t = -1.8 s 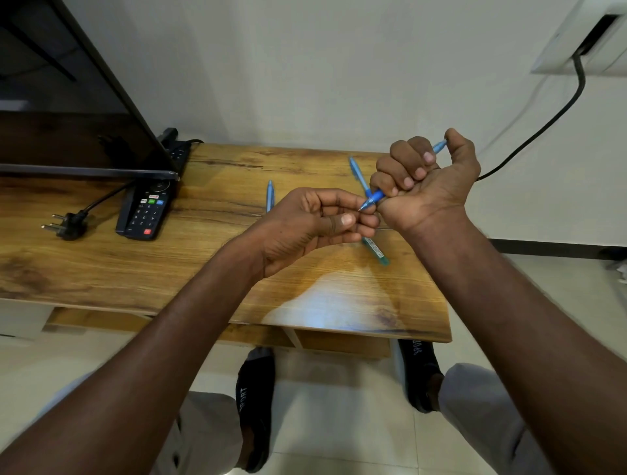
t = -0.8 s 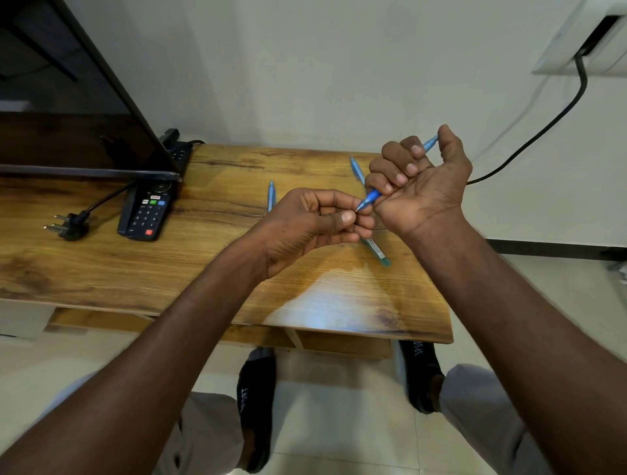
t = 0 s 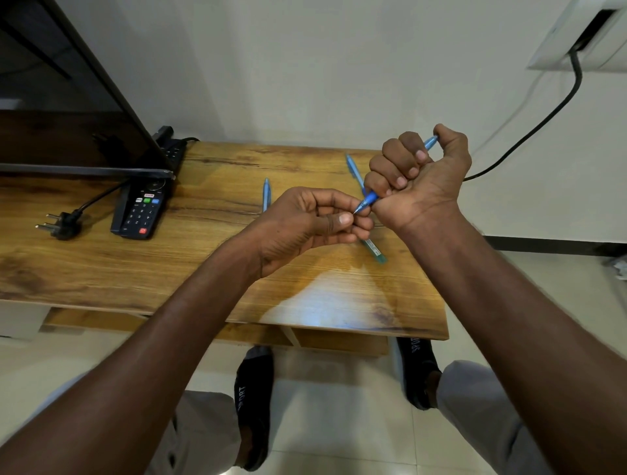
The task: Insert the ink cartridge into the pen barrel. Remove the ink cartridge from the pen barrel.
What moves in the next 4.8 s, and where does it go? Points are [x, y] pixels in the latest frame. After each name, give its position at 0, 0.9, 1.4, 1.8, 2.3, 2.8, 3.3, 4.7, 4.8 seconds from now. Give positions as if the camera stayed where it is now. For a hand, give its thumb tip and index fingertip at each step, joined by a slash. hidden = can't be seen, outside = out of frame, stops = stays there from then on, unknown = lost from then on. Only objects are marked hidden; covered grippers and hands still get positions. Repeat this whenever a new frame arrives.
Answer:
blue mechanical pencil: [396, 174] [397, 177] [383, 173] [287, 212] [256, 216] [266, 203] [278, 190] stops
blue mechanical pencil: [359, 177] [359, 177] [359, 177] [359, 177] [359, 177] [359, 177] [360, 182] [305, 224] [306, 225]
translucent blue pencil end cap: hidden hidden hidden hidden [341, 156] [345, 157] [348, 158] [331, 186] [331, 189]
left hand: [347, 224]/[360, 213] [348, 219]/[359, 212] [337, 218]/[347, 215] [245, 207]/[246, 209] [250, 213]/[250, 213] [278, 198]/[287, 195] [323, 221]/[328, 218] [334, 199]/[322, 197] [334, 204]/[326, 199]
right hand: [430, 132]/[421, 164] [431, 134]/[424, 165] [415, 131]/[395, 152] [301, 203]/[298, 197] [275, 199]/[286, 190] [341, 189]/[328, 181] [366, 195]/[376, 194] [335, 176]/[332, 185] [335, 182]/[333, 189]

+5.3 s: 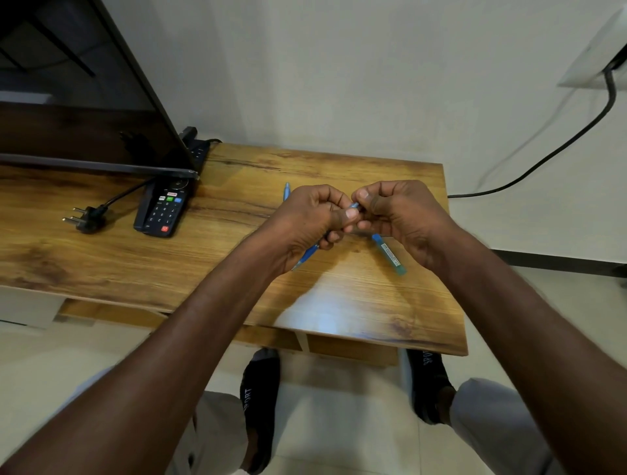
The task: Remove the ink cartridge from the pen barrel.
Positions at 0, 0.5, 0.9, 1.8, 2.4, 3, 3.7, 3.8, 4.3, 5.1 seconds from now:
blue mechanical pencil: [324, 238] [314, 244] [313, 268] [303, 296] [320, 280] stops
teal lead refill case: [389, 255] [389, 255] [389, 253] [388, 251] [358, 234] [350, 215] [350, 192] [350, 193] [374, 184] [374, 179]
blue refill case cap: [376, 238] hidden hidden [368, 232] hidden hidden [325, 211] [327, 212] [337, 216] [341, 216]
translucent blue pencil end cap: [357, 206] hidden hidden hidden [335, 239] stops
left hand: [351, 217]/[349, 214] [327, 210]/[337, 216] [335, 229]/[332, 230] [344, 240]/[336, 236] [345, 200]/[337, 205] [341, 196]/[337, 205] [325, 200]/[343, 196] [328, 202]/[347, 198] [339, 204]/[354, 198] [344, 202]/[355, 198]
right hand: [362, 196]/[357, 204] [348, 225]/[350, 222] [341, 235]/[343, 233] [373, 232]/[376, 236] [347, 217]/[343, 208] [352, 209]/[353, 208] [356, 193]/[355, 192] [356, 194]/[357, 192] [359, 188]/[359, 187] [361, 183]/[361, 182]

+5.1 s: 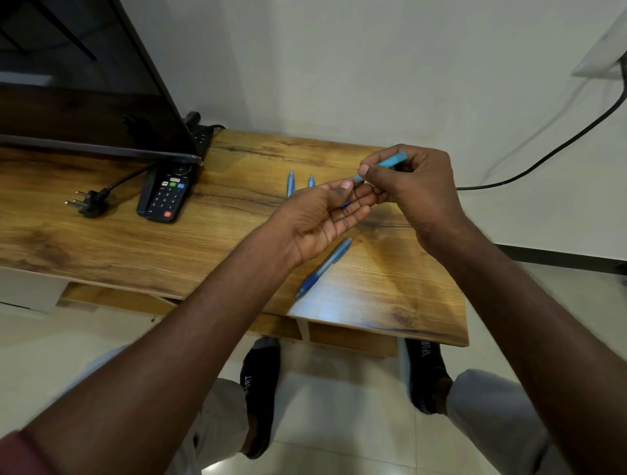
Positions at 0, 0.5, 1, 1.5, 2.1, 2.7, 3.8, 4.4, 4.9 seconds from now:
teal lead refill case: [381, 166] [400, 156] [378, 173] [355, 169] [389, 171] [401, 182] hidden hidden [357, 173]
blue refill case cap: [346, 205] [335, 201] [331, 186] [340, 187] [356, 171] [382, 159] [360, 169] [353, 177] [339, 175]
thin pencil lead: hidden [353, 170] [324, 160] [339, 159] [321, 154] hidden hidden hidden hidden
left hand: [349, 191]/[360, 187] [339, 184]/[348, 186] [324, 176]/[330, 174] [334, 175]/[339, 178] [328, 169]/[327, 171] [324, 166]/[323, 164] [337, 182]/[348, 183] [350, 179]/[349, 180] [341, 175]/[341, 178]
right hand: [367, 171]/[367, 170] [384, 153]/[384, 152] [372, 173]/[359, 166] [348, 187]/[345, 174] [361, 173]/[362, 171] [381, 167]/[381, 166] [363, 175]/[362, 174] [359, 177]/[358, 182] [371, 180]/[359, 174]

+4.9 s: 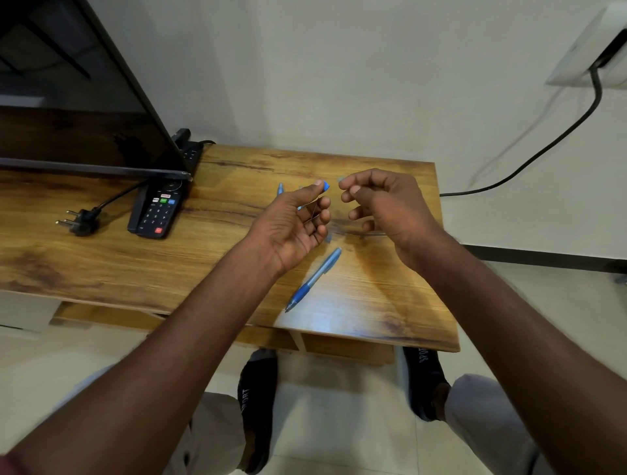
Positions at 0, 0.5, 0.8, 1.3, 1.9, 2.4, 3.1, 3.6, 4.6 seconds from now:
teal lead refill case: [343, 184] [337, 196] [334, 199] [339, 199] [342, 199] [360, 209] [362, 218] [371, 197] [374, 234]
blue refill case cap: [325, 187] [320, 184] [323, 186] [327, 186] [330, 194] [340, 202] [354, 195] [365, 189] [364, 231]
left hand: [328, 187]/[328, 190] [323, 185]/[322, 189] [326, 186]/[324, 190] [325, 191]/[325, 193] [328, 196]/[327, 199] [335, 204]/[334, 207] [342, 209]/[343, 211] [333, 189]/[338, 196] [327, 198]/[338, 205]
right hand: [357, 191]/[345, 185] [340, 204]/[342, 194] [338, 209]/[339, 197] [345, 210]/[339, 194] [353, 206]/[341, 194] [354, 196]/[346, 206] [340, 189]/[341, 221] [360, 180]/[366, 197] [370, 212]/[381, 214]

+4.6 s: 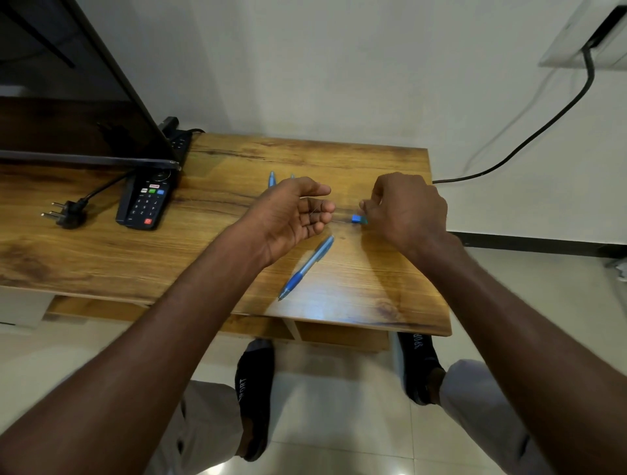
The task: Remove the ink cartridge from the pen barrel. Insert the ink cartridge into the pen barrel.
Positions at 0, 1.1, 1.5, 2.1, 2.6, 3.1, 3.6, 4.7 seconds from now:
blue mechanical pencil: [306, 267] [306, 267] [306, 267] [306, 267] [305, 270] [312, 266] [322, 237] [324, 209]
thin pencil lead: hidden [328, 182] [333, 182] hidden hidden hidden hidden [350, 155]
left hand: [319, 186]/[330, 192] [321, 181]/[332, 197] [325, 188]/[331, 195] [316, 170]/[328, 196] [333, 237]/[310, 235] [332, 249]/[322, 246] [339, 217]/[325, 216] [339, 188]/[331, 183]
right hand: [362, 199]/[373, 201] [342, 183]/[342, 188] [339, 175]/[340, 183] [338, 179]/[337, 183] [346, 171]/[345, 180] [339, 180]/[341, 183] [349, 162]/[350, 162] [362, 140]/[394, 117]

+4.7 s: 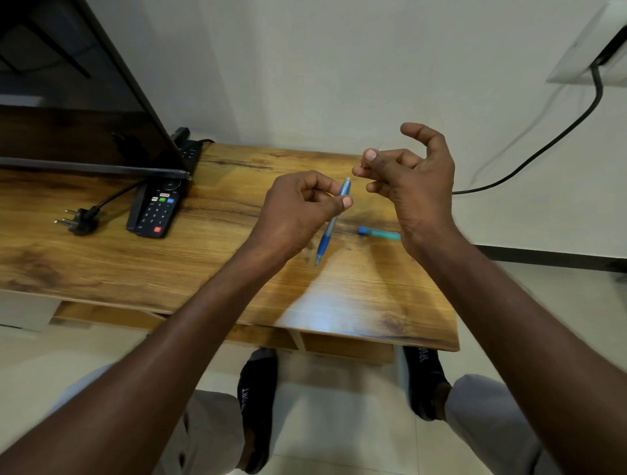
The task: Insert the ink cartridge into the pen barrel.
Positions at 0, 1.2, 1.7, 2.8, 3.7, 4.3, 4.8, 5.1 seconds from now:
blue mechanical pencil: [332, 221] [335, 224] [333, 224] [327, 221] [302, 210] [307, 214] [323, 223] [323, 223]
translucent blue pencil end cap: hidden hidden hidden hidden hidden [340, 189] [351, 180] [349, 181]
left hand: [347, 200]/[340, 195] [352, 205]/[340, 200] [350, 203]/[338, 200] [342, 198]/[332, 197] [310, 177]/[309, 183] [314, 185]/[317, 163] [334, 199]/[336, 187] [334, 202]/[338, 189]
right hand: [371, 154]/[403, 131] [369, 152]/[403, 128] [361, 161]/[387, 134] [359, 166]/[355, 159] [331, 239]/[323, 236] [347, 193]/[343, 190] [359, 179]/[353, 171] [358, 179]/[349, 173]

